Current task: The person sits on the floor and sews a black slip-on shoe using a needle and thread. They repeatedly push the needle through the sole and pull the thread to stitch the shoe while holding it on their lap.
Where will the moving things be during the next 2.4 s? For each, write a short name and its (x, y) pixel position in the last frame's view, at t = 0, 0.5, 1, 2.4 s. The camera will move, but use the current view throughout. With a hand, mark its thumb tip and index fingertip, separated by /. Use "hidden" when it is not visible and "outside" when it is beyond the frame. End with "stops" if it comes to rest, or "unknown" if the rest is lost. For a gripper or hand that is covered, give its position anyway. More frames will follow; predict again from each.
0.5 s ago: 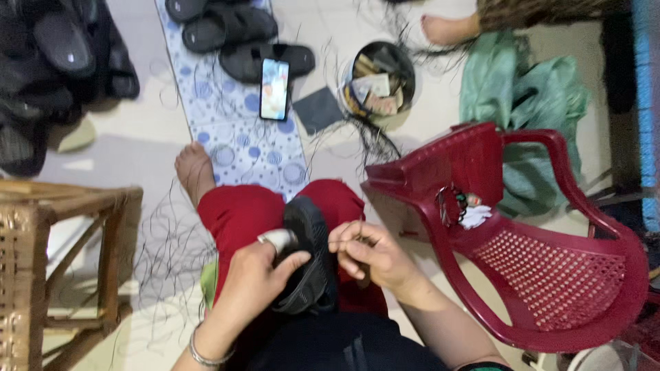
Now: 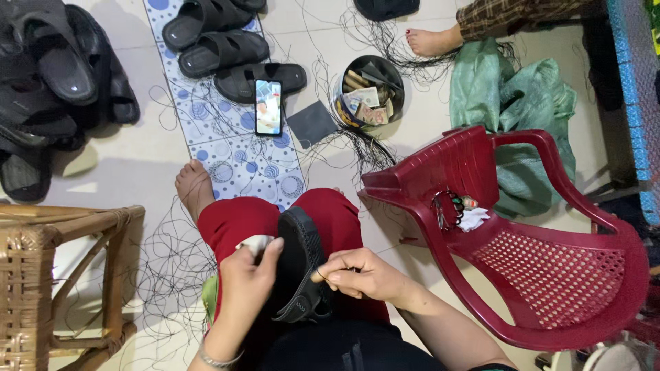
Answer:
sewing awl needle: (345, 272) hidden hidden (342, 245)
black sewing thread: (318, 272) (334, 245) (274, 249) hidden
left hand: (279, 243)/(275, 259) (270, 286)/(265, 285) (176, 235)/(207, 218) (317, 268)/(292, 207)
right hand: (328, 275)/(315, 277) (446, 174)/(443, 169) (330, 268)/(322, 260) (360, 249)/(321, 240)

